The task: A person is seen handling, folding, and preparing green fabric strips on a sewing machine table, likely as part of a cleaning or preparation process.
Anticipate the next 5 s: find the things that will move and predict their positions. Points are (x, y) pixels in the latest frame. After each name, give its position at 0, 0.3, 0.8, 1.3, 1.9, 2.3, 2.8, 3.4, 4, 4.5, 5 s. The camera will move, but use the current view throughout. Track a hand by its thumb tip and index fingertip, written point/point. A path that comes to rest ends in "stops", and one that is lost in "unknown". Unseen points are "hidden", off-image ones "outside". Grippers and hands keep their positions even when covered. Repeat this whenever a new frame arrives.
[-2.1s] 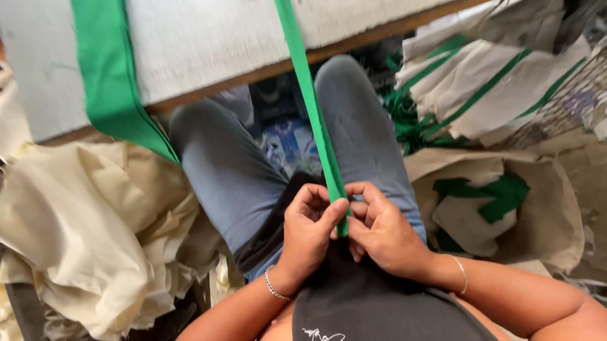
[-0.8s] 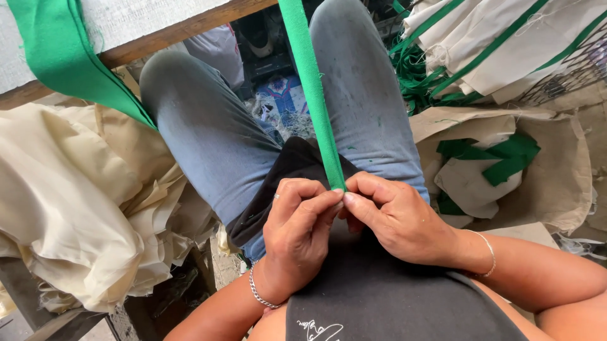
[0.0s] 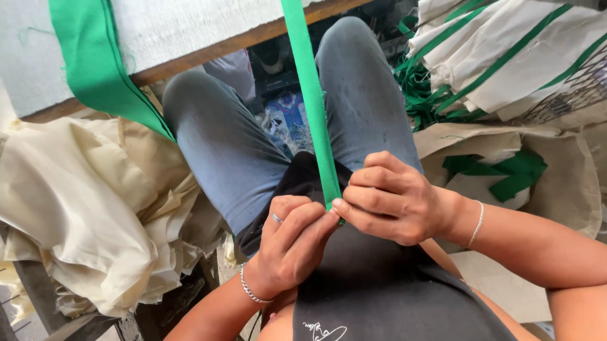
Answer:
green fabric strip: (313, 99) (310, 71) (316, 39) (319, 42) (311, 42) (317, 55) (318, 63) (317, 55) (315, 50) (317, 42) (304, 10)
left hand: (331, 217)/(333, 212) (321, 142)/(333, 139) (308, 65)/(314, 48) outside (310, 74)/(313, 74) (341, 120)/(338, 141) (347, 156)/(343, 173) (322, 40)/(329, 49) outside (326, 68)/(326, 28) outside
right hand: (344, 208)/(340, 205) (354, 226)/(352, 222) (386, 220)/(383, 218) (400, 215)/(376, 213) (367, 193)/(358, 194) (366, 207)/(369, 210) (363, 204)/(369, 210) (361, 195)/(353, 197) (389, 212)/(368, 212) (380, 199)/(370, 198) (356, 166)/(350, 173)

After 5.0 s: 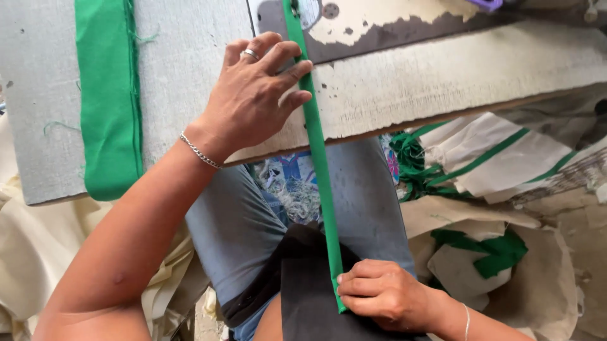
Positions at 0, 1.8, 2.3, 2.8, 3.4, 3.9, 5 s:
green fabric strip: (317, 147) (296, 52) outside outside (286, 26) (284, 18) outside
right hand: (352, 305)/(344, 300) (343, 214)/(334, 216) (316, 118)/(311, 127) (299, 88)/(295, 96) (292, 99)/(296, 104) (299, 105)/(297, 100) (313, 62)/(312, 34)

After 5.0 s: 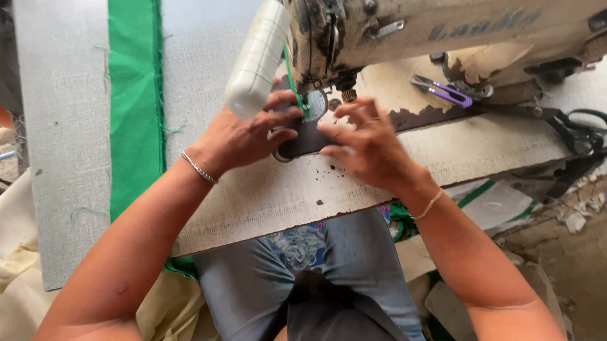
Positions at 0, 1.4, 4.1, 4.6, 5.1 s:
green fabric strip: (291, 81) (287, 27) stops
green fabric strip: hidden hidden (332, 266) (371, 315) outside
left hand: (294, 133)/(302, 113) (247, 102)/(253, 87) unknown
right hand: (327, 146)/(325, 123) (493, 97)/(558, 68) (328, 275)/(326, 262) (357, 323)/(339, 304) outside

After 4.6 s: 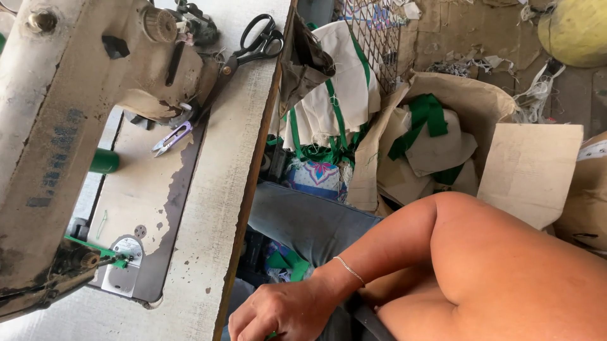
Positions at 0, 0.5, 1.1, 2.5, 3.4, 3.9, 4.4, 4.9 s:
green fabric strip: (273, 335) outside outside outside outside outside (217, 325) (218, 289)
right hand: outside outside outside outside (193, 326)/(190, 329) (189, 333)/(189, 328) (163, 286)/(158, 283) (146, 262)/(145, 262)

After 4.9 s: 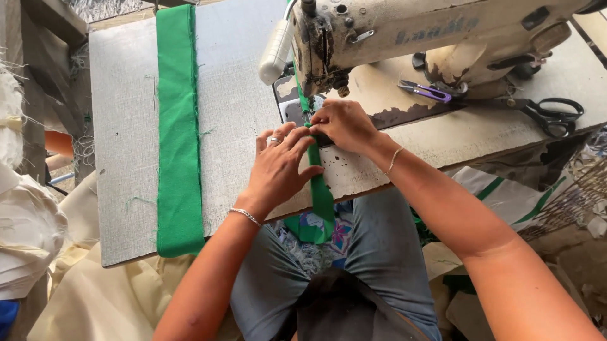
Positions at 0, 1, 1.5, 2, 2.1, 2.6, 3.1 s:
green fabric strip: (322, 194) (330, 188) (332, 193) (335, 226) (333, 242) (346, 238) (350, 222)
left hand: (320, 170)/(313, 145) (327, 153)/(315, 122) (326, 144)/(313, 115) (342, 251)/(333, 248) (328, 261)/(326, 260) (344, 271)/(333, 267) (353, 275)/(345, 282)
right hand: (313, 126)/(311, 125) (335, 123)/(318, 116) (349, 215)/(357, 208) (339, 294)/(334, 281) outside/(308, 296) (344, 251)/(336, 248) (365, 253)/(360, 259)

